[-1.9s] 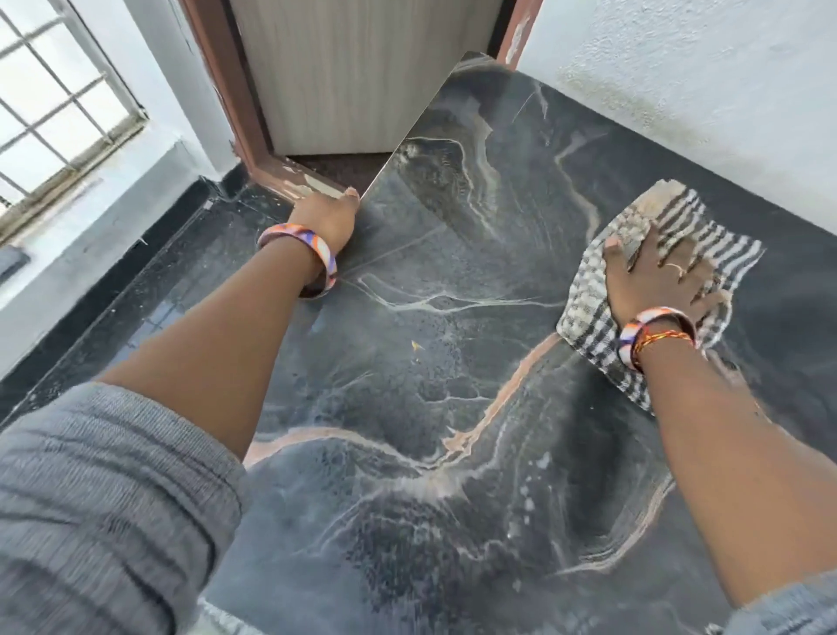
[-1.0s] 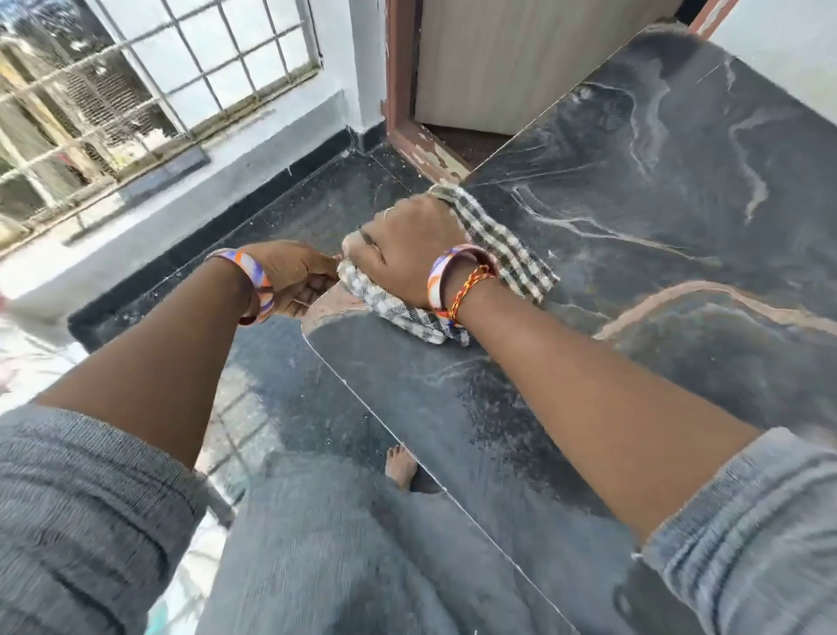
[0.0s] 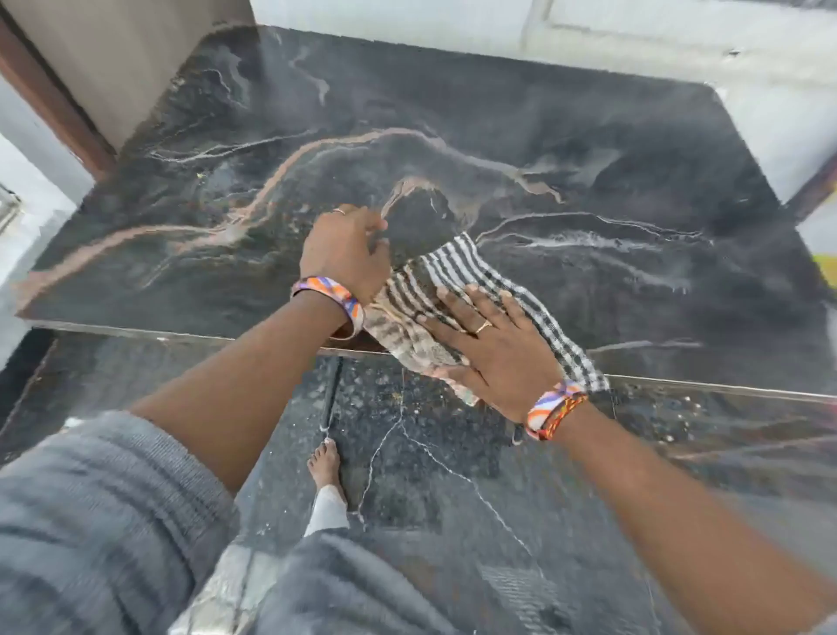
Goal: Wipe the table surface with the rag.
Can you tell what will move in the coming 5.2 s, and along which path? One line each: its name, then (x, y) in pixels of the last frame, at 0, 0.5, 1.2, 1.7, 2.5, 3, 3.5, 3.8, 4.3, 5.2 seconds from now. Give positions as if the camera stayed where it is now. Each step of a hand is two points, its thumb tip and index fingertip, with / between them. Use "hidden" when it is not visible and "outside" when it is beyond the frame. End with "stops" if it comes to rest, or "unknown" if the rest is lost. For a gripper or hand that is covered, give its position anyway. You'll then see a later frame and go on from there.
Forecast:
black and white checkered rag: (471, 314) (524, 328) (420, 176) (185, 197) (461, 293) (804, 366) (801, 364) (663, 344) (298, 291) (186, 245)
left hand: (382, 237)/(379, 222) (359, 221)/(362, 208) (109, 152)/(112, 163) (63, 194)/(80, 191) (410, 256)/(400, 224) (562, 286)/(553, 254) (540, 266)/(533, 236) (479, 245)/(472, 218) (163, 195)/(156, 183) (112, 187)/(110, 185)
right hand: (441, 365)/(431, 327) (471, 375)/(478, 332) (381, 146)/(403, 127) (113, 192)/(107, 167) (425, 274)/(417, 239) (812, 342)/outside (815, 343)/outside (631, 312)/(653, 286) (233, 302)/(258, 275) (144, 210)/(147, 180)

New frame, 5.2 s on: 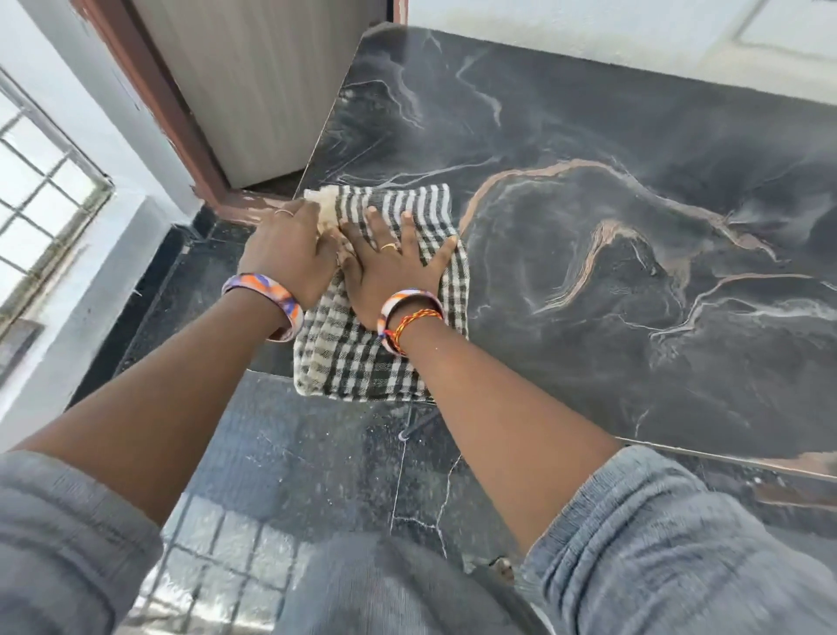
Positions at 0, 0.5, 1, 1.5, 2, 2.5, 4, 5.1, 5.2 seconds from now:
black and white checkered rag: (379, 288) (703, 286) outside outside outside (720, 136) (691, 149) (416, 88) (402, 106)
left hand: (325, 229)/(312, 222) (634, 245)/(607, 229) outside outside (766, 117)/(750, 95) (653, 112)/(638, 103) (511, 113)/(506, 106) (314, 124)/(315, 121) (307, 128)/(297, 116)
right hand: (348, 252)/(343, 216) (704, 243)/(700, 211) outside outside outside (684, 112)/(674, 91) (661, 103)/(693, 98) (361, 92)/(344, 71) (341, 119)/(322, 99)

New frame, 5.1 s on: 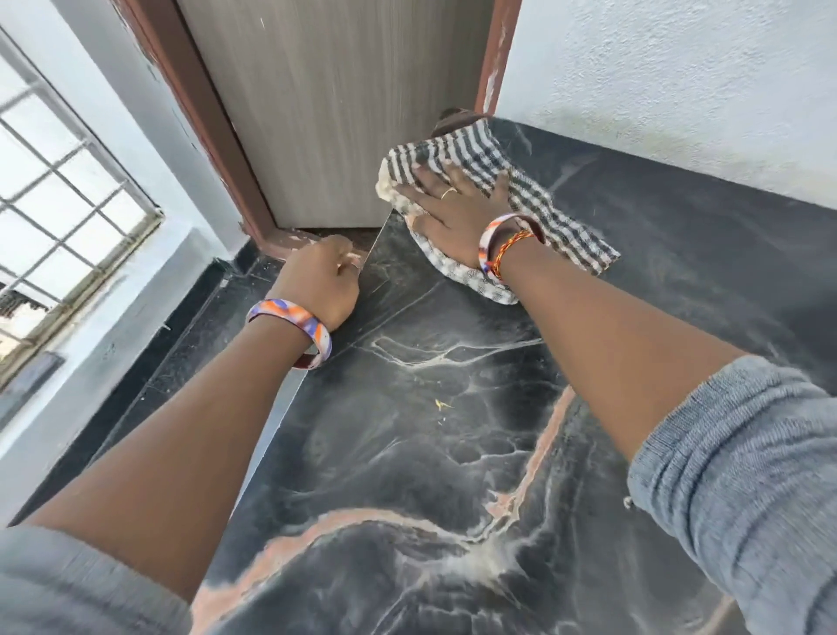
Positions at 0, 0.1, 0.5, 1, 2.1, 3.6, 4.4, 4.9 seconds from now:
black and white checkered rag: (487, 209) (464, 242) outside outside outside outside outside outside
left hand: (344, 257)/(349, 243) (332, 268)/(325, 242) (263, 471)/(268, 466) outside outside outside outside outside
right hand: (414, 211)/(396, 179) (380, 251)/(361, 218) outside/(210, 568) outside outside outside outside outside

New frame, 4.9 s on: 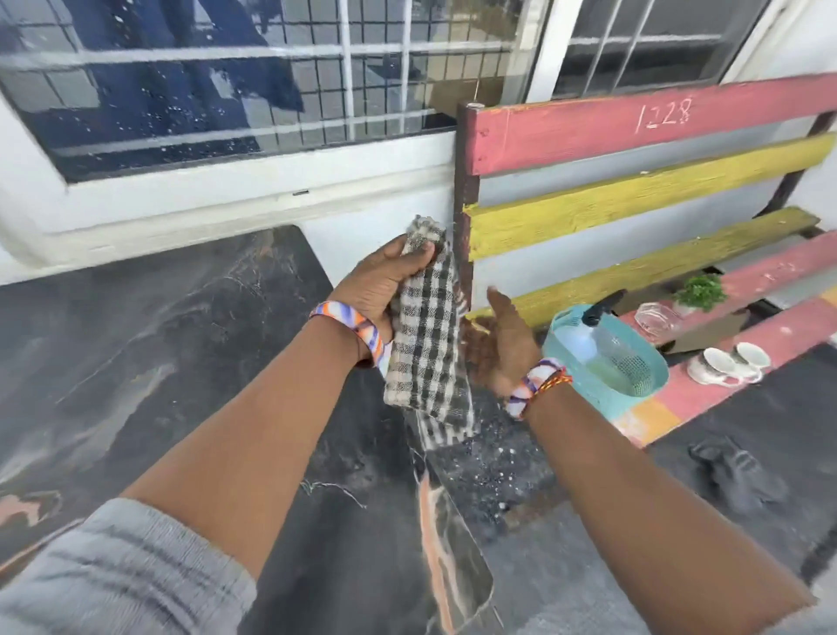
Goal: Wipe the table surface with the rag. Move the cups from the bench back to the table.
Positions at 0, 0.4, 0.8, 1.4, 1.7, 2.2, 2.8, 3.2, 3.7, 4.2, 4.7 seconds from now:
black and white checkered rag: (429, 334) (610, 437) (685, 454) (666, 373) (643, 369) (629, 388) (609, 384) stops
left hand: (440, 258)/(438, 249) (643, 368)/(603, 339) (689, 424)/(623, 363) (656, 341)/(630, 350) (632, 342)/(587, 328) (616, 376)/(575, 356) (610, 380)/(601, 386) (618, 393)/(609, 396) (598, 419)/(579, 409) (521, 525)/(490, 500) (452, 446)/(427, 445)
right hand: (482, 289)/(459, 320) (694, 425)/(633, 435) (778, 483)/(751, 422) (713, 355)/(715, 354) (678, 350)/(672, 352) (657, 359)/(634, 349) (641, 386)/(632, 392) (654, 383)/(648, 391) (616, 411)/(600, 415) (553, 479)/(534, 467) (485, 414)/(464, 411)

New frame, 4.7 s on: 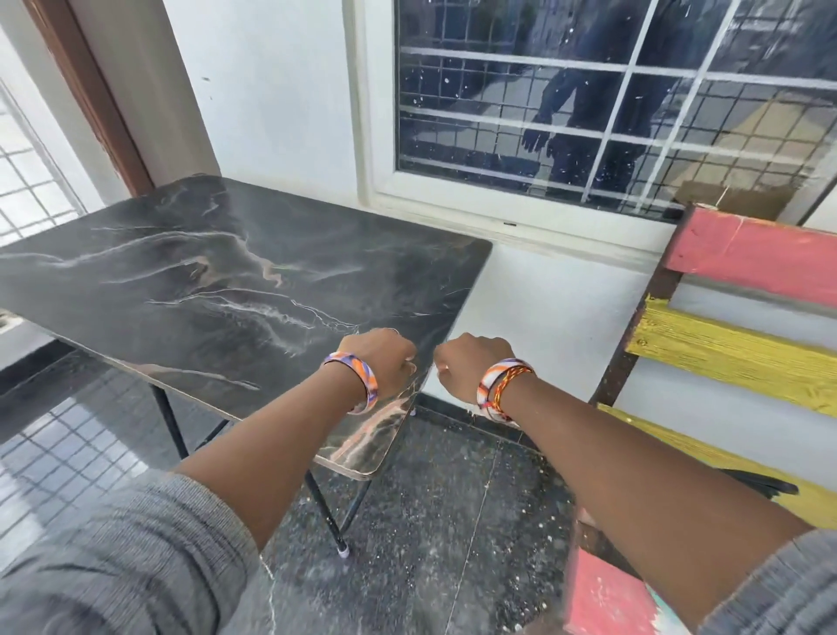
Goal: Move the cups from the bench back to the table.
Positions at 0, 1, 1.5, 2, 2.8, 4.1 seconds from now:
white ceramic cup: outside outside outside outside outside (650, 413)
white ceramic cup: outside outside outside outside outside (725, 474)
left hand: (410, 356)/(406, 356) (563, 378)/(572, 378) (758, 514)/(763, 512) outside outside (597, 362)/(664, 387)
right hand: (442, 357)/(441, 357) (580, 397)/(583, 400) (771, 548)/(760, 543) outside outside (699, 450)/(711, 453)

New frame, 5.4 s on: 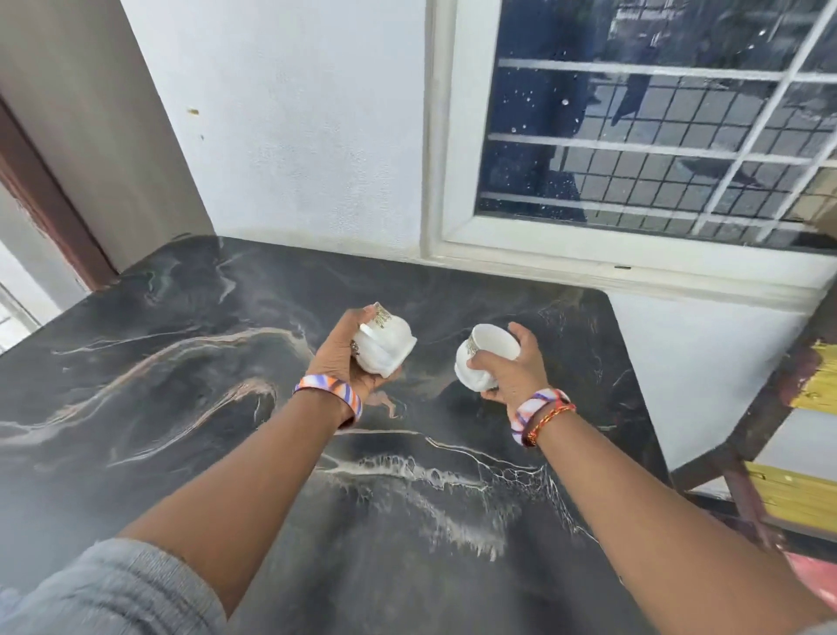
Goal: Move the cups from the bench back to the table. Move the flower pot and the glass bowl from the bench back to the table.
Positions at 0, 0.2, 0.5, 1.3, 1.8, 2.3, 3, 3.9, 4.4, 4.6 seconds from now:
white ceramic cup: (382, 342) (311, 331) (238, 310) (200, 240) (202, 237) (198, 238) (198, 238) hidden hidden hidden
white ceramic cup: (485, 357) (429, 338) (329, 320) (255, 243) (249, 237) (239, 233) (239, 233) hidden hidden hidden
left hand: (380, 307)/(385, 320) (332, 319)/(318, 311) (246, 304)/(225, 283) (207, 233)/(178, 213) (209, 231)/(181, 211) (219, 232)/(230, 223) (422, 374)/(432, 364) outside outside outside
right hand: (468, 356)/(501, 325) (409, 340)/(443, 313) (305, 322)/(342, 302) (236, 242)/(274, 234) (228, 232)/(272, 228) (252, 243)/(257, 241) (451, 399)/(450, 394) outside outside outside

